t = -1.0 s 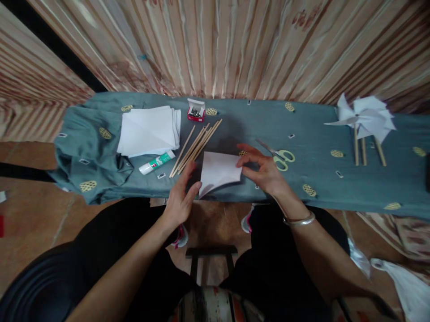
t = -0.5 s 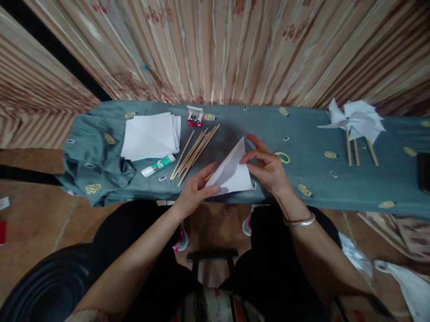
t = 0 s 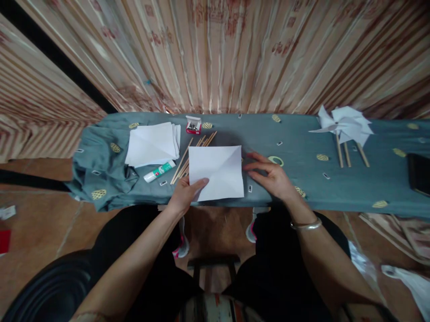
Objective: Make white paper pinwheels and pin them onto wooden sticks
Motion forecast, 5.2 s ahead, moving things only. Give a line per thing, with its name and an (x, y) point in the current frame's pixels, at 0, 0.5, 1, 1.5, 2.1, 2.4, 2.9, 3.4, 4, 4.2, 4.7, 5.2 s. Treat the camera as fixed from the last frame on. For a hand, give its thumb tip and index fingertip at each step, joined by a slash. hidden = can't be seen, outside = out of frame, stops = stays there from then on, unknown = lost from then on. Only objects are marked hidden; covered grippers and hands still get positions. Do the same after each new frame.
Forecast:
creased white paper square: (216, 173) (217, 140) (217, 130) (213, 121) (191, 118) (204, 119) (206, 122) (206, 123) (207, 122) (206, 123) (207, 123) (213, 128)
green-handled scissors: (273, 161) (265, 161) (252, 156) (240, 148) (223, 173) (225, 174) (225, 173) stops
left hand: (210, 180)/(208, 176) (218, 156)/(213, 152) (218, 150)/(213, 140) (216, 141)/(212, 137) (205, 135)/(199, 137) (215, 139)/(209, 143) (215, 143)/(210, 145) (212, 143)/(210, 147) (213, 142)/(211, 145) (212, 142)/(210, 144) (212, 143)/(210, 145) (216, 147)/(213, 145)
right hand: (250, 172)/(244, 169) (270, 167)/(268, 160) (255, 158)/(254, 154) (242, 152)/(241, 148) (223, 182)/(216, 174) stops

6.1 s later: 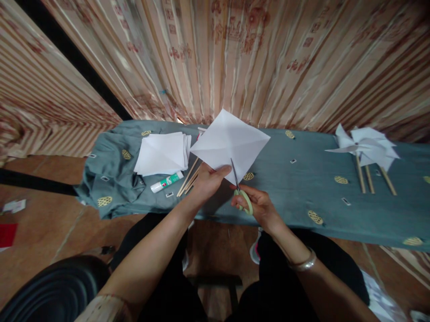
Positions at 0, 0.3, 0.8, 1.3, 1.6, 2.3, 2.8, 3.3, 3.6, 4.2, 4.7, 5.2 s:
creased white paper square: (230, 144) (230, 146) (231, 147) (232, 149) (233, 150) (233, 150) (233, 150) (228, 145) (214, 132) (244, 169) (251, 162) (219, 143)
green-handled scissors: (240, 191) (240, 190) (241, 190) (241, 189) (241, 189) (241, 189) (241, 189) (239, 194) (246, 193) (279, 171) (280, 167) (252, 181)
left hand: (231, 167)/(228, 167) (232, 168)/(228, 166) (233, 170)/(229, 166) (233, 170)/(231, 168) (234, 171)/(231, 169) (234, 172)/(231, 169) (234, 172)/(232, 169) (230, 166)/(227, 163) (217, 155)/(215, 155) (226, 175)/(226, 173) (230, 167)/(231, 162) (209, 149)/(203, 140)
right hand: (234, 197)/(229, 189) (234, 197)/(232, 185) (234, 195)/(234, 184) (235, 194)/(234, 184) (235, 194)/(236, 184) (235, 194)/(236, 185) (235, 194)/(235, 184) (234, 198)/(229, 187) (240, 202)/(235, 195) (261, 178)/(263, 170) (262, 167)/(266, 165) (243, 188)/(239, 179)

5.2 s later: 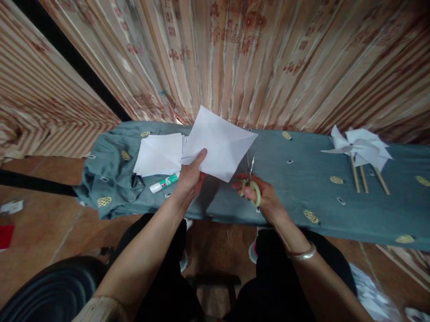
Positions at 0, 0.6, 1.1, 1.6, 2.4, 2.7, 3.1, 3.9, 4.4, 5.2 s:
creased white paper square: (217, 144) (216, 139) (218, 141) (215, 141) (215, 143) (214, 142) (221, 148) (221, 147) (225, 152) (227, 153)
green-handled scissors: (249, 181) (235, 196) (235, 196) (234, 195) (233, 193) (233, 193) (236, 193) stops
left hand: (208, 150)/(202, 141) (206, 148)/(201, 140) (209, 149)/(205, 142) (207, 149)/(203, 141) (205, 149)/(200, 140) (205, 148)/(199, 139) (211, 153)/(209, 146) (210, 152)/(207, 146) (216, 156)/(214, 154) (217, 158)/(214, 153)
right hand: (240, 188)/(237, 179) (227, 208)/(223, 199) (228, 206)/(223, 198) (227, 206)/(223, 197) (226, 205)/(224, 196) (226, 204)/(224, 196) (227, 202)/(224, 195) (225, 203)/(225, 194) stops

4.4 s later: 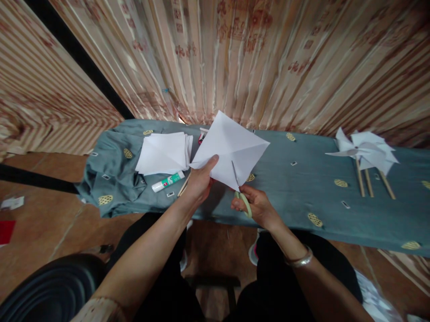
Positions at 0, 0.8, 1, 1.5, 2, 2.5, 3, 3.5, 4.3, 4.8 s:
creased white paper square: (229, 152) (231, 154) (231, 154) (231, 155) (231, 155) (211, 148) (237, 185) (246, 157) (205, 140) (220, 146)
green-handled scissors: (241, 192) (241, 192) (241, 192) (241, 192) (240, 193) (264, 194) (268, 179) (279, 160) (240, 196) (242, 195)
left hand: (220, 156)/(217, 154) (221, 158)/(218, 153) (222, 158)/(218, 153) (222, 159)/(219, 153) (221, 158)/(218, 153) (203, 152)/(194, 139) (228, 174)/(226, 168) (248, 190)/(245, 172) (201, 149)/(197, 141) (217, 158)/(209, 143)
right hand: (229, 203)/(230, 195) (230, 202)/(231, 197) (230, 201)/(231, 197) (229, 200)/(232, 199) (229, 201)/(230, 197) (256, 202)/(254, 198) (251, 188)/(254, 178) (258, 164)/(264, 162) (231, 209)/(232, 203) (235, 203)/(234, 203)

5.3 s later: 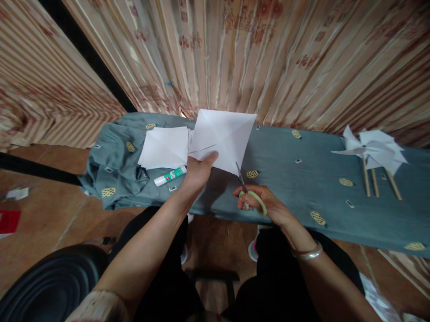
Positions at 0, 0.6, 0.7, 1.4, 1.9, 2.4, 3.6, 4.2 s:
creased white paper square: (222, 140) (223, 140) (222, 140) (219, 140) (220, 141) (226, 146) (230, 149) (229, 149)
left hand: (219, 152)/(210, 137) (219, 152)/(211, 139) (219, 152)/(212, 140) (216, 152)/(212, 147) (220, 154)/(215, 148) (226, 160)/(219, 150) (227, 164)/(224, 160) (227, 165)/(223, 160)

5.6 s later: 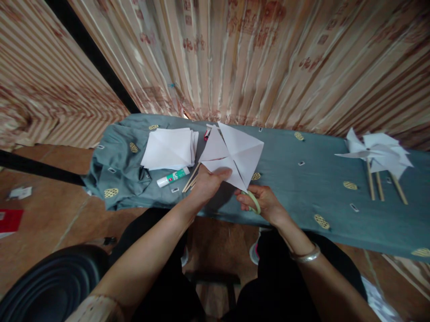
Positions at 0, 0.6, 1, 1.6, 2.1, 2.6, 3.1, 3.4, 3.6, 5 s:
creased white paper square: (231, 155) (219, 148) (233, 151) (255, 154) (224, 139) (233, 142) (234, 143) (233, 143) stops
green-handled scissors: (247, 191) (267, 187) (284, 175) (289, 166) (255, 191) (254, 196) stops
left hand: (232, 170)/(227, 161) (221, 163)/(216, 154) unknown
right hand: (234, 198)/(236, 199) (257, 194)/(257, 195) (273, 179)/(267, 177) (266, 168)/(269, 165) (253, 195)/(242, 195) (252, 203)/(241, 203) (251, 203)/(239, 202) (249, 204)/(239, 202) (248, 204)/(239, 202) (244, 205)/(243, 204)

